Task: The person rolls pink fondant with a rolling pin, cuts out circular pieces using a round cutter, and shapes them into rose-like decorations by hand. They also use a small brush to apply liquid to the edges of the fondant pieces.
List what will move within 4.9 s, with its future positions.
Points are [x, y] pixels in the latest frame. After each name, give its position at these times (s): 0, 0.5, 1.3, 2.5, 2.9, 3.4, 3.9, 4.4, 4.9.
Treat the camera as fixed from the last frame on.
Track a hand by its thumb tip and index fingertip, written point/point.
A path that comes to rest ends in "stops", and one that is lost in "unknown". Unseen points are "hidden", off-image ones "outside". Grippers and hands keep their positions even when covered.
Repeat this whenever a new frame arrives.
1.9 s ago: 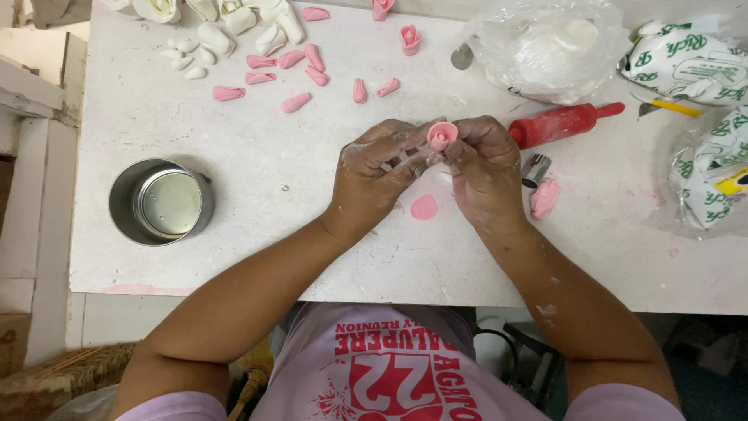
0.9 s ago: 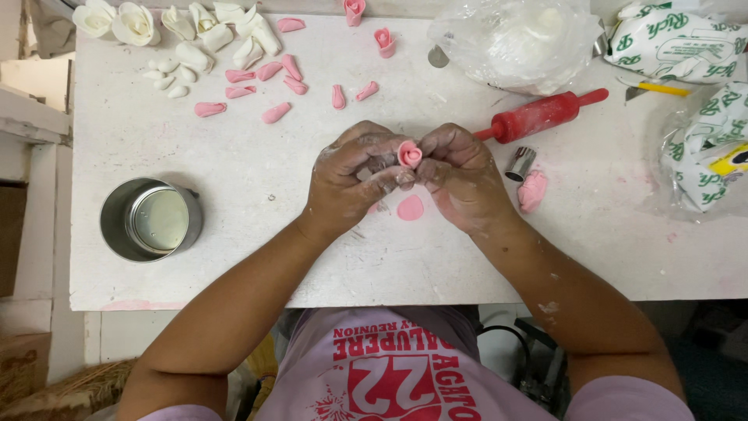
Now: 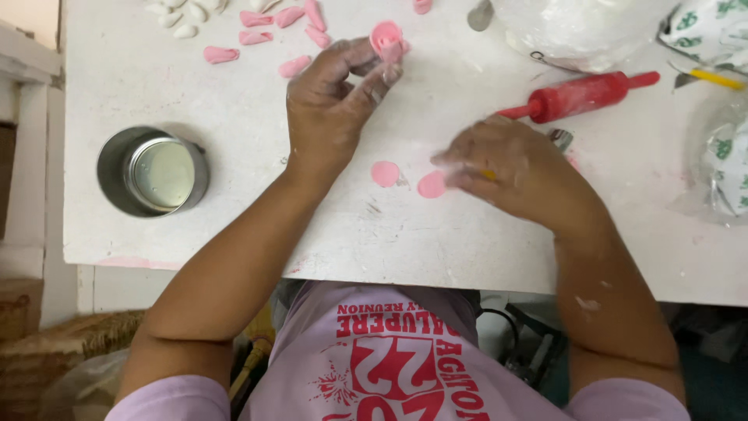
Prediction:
pink fondant rose: [388, 41] [399, 47] [410, 57] [448, 126] [452, 130] [448, 132] [447, 115] [459, 117] [455, 117]
flat pink fondant circle: [432, 185] [432, 185] [433, 187] [454, 133] [458, 134] [452, 136] [451, 119] hidden hidden
left hand: [395, 73]/[390, 43] [402, 78]/[396, 53] [412, 88]/[405, 60] [436, 128]/[434, 108] [437, 131]/[448, 114] [433, 133]/[435, 117] [438, 133]/[431, 109] [448, 139]/[439, 113] [450, 144]/[439, 121]
right hand: [451, 181]/[436, 163] [440, 198]/[433, 169] [437, 180]/[441, 173] [472, 131]/[458, 88] [464, 131]/[459, 85] [472, 129]/[462, 82] [492, 112]/[478, 64] [456, 135]/[463, 114] [468, 126]/[474, 116]

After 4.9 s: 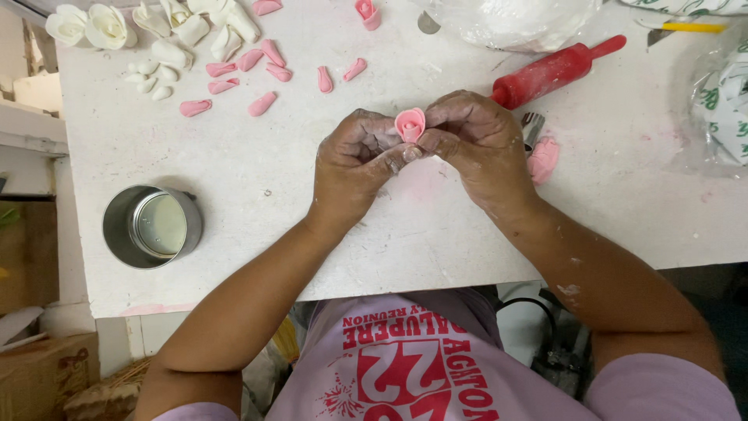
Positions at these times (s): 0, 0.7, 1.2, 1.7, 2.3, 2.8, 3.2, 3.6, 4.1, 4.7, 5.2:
pink fondant rose: [410, 124] [401, 128] [404, 135] [406, 139] [403, 130] [428, 131] [371, 96] [335, 69] [350, 76] [351, 80] [386, 120]
flat pink fondant circle: [367, 189] [367, 189] [367, 189] [367, 189] [367, 189] [367, 189] [367, 189] [367, 189] [369, 195] [370, 204] [411, 155]
left hand: [412, 151]/[397, 131] [410, 148]/[399, 133] [412, 151]/[400, 130] [413, 155]/[403, 136] [412, 148]/[392, 124] [413, 158]/[405, 115] [374, 126]/[357, 90] [347, 104]/[331, 76] [359, 111]/[342, 79] [361, 111]/[343, 81] [384, 145]/[381, 116]
right hand: [424, 130]/[429, 119] [429, 128]/[426, 124] [431, 129]/[414, 139] [429, 132]/[413, 138] [426, 136]/[418, 120] [442, 133]/[436, 119] [394, 168]/[389, 156] [358, 214]/[352, 174] [370, 209]/[361, 185] [363, 213]/[367, 203] [410, 154]/[410, 124]

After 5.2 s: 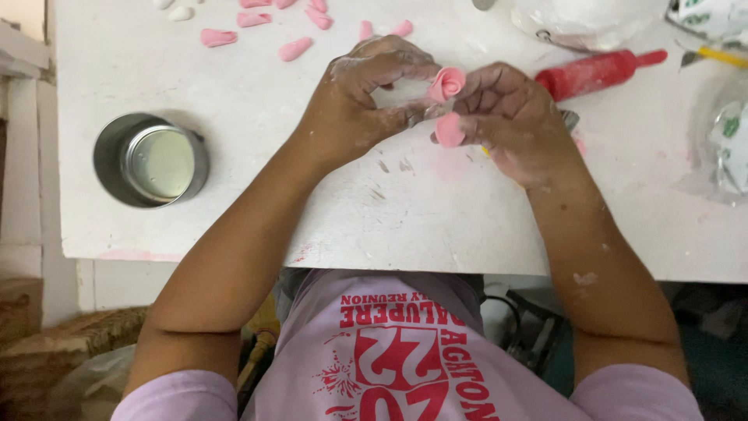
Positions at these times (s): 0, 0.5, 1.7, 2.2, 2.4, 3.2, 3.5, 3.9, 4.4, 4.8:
pink fondant rose: [448, 83] [452, 121] [452, 123] [436, 91] [449, 97] [450, 102] [446, 97] [442, 94] [447, 108] [445, 95]
left hand: [439, 110]/[443, 78] [448, 132]/[451, 104] [441, 134]/[454, 90] [438, 117]/[437, 86] [448, 127]/[446, 101] [460, 132]/[451, 103] [452, 125]/[442, 107] [456, 121]/[448, 95] [455, 129]/[454, 101] [440, 119]/[440, 88]
right hand: [456, 127]/[460, 96] [462, 109]/[455, 77] [488, 96]/[462, 64] [471, 110]/[478, 86] [456, 120]/[471, 95] [465, 115]/[475, 99] [468, 107]/[473, 99] [470, 103]/[470, 96] [461, 111]/[448, 112] [475, 91]/[464, 71]

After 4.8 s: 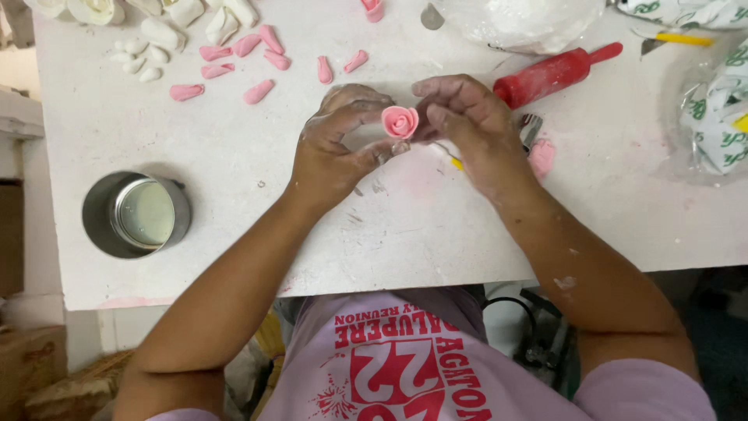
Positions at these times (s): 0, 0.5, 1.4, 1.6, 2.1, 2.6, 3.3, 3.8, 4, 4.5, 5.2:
pink fondant rose: [400, 122] [391, 146] [370, 152] [365, 153] [367, 152] [367, 154] stops
left hand: [398, 144]/[394, 115] [382, 160]/[383, 136] [362, 162]/[351, 146] [354, 167]/[355, 147] [357, 162]/[355, 146] [362, 166]/[353, 145] [362, 164]/[352, 145] [362, 168]/[355, 146] [362, 167]/[353, 144] [362, 167]/[353, 144] [347, 148]/[343, 148]
right hand: [430, 113]/[417, 95] [391, 168]/[397, 144] [370, 166]/[382, 144] [370, 167]/[379, 144] [372, 164]/[378, 146] [377, 166]/[373, 136] [385, 161]/[362, 154] [387, 166]/[365, 156] stops

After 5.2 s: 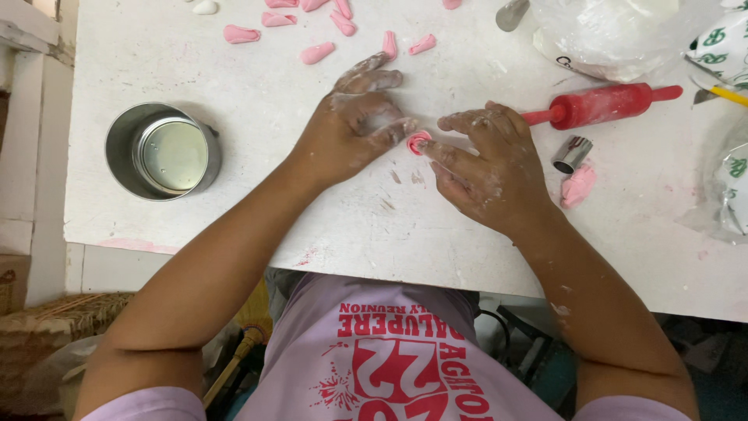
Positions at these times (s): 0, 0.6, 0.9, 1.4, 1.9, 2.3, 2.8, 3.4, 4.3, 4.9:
left hand: [405, 128]/[399, 128] [418, 131]/[405, 129] [417, 128]/[409, 125] [415, 128]/[410, 125] [397, 139]/[413, 129] [399, 147]/[415, 136] [391, 147]/[414, 141] [396, 146]/[416, 139] [414, 162]/[429, 144] [407, 158]/[432, 142]
right hand: [441, 156]/[423, 143] [441, 157]/[424, 143] [440, 155]/[423, 143] [440, 155]/[422, 141] [439, 156]/[421, 140] [449, 150]/[438, 131] [448, 151]/[435, 132] [446, 150]/[438, 133] [450, 149]/[445, 135] [429, 172]/[428, 122]

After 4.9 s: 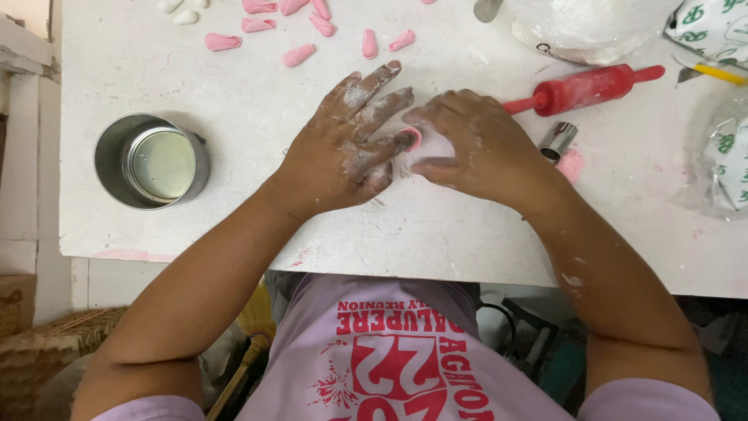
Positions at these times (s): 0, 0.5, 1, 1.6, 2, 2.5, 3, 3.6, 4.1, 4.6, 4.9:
pink fondant rose: [409, 138] [409, 140] [407, 140] [365, 8] outside outside outside hidden hidden hidden hidden
left hand: [391, 156]/[413, 138] [386, 155]/[413, 139] [387, 156]/[415, 138] [328, 101]/[358, 72] [312, 86]/[341, 60] [316, 80]/[323, 27] [311, 7]/outside [297, 21]/[315, 18] [304, 29]/[317, 10] [300, 23]/[309, 12] outside
right hand: [415, 168]/[411, 120] [414, 155]/[404, 127] [407, 154]/[403, 126] [358, 27]/[362, 21] outside outside outside/[334, 0] outside/[332, 15] outside/[333, 28] outside/[336, 11] [354, 13]/[384, 32]

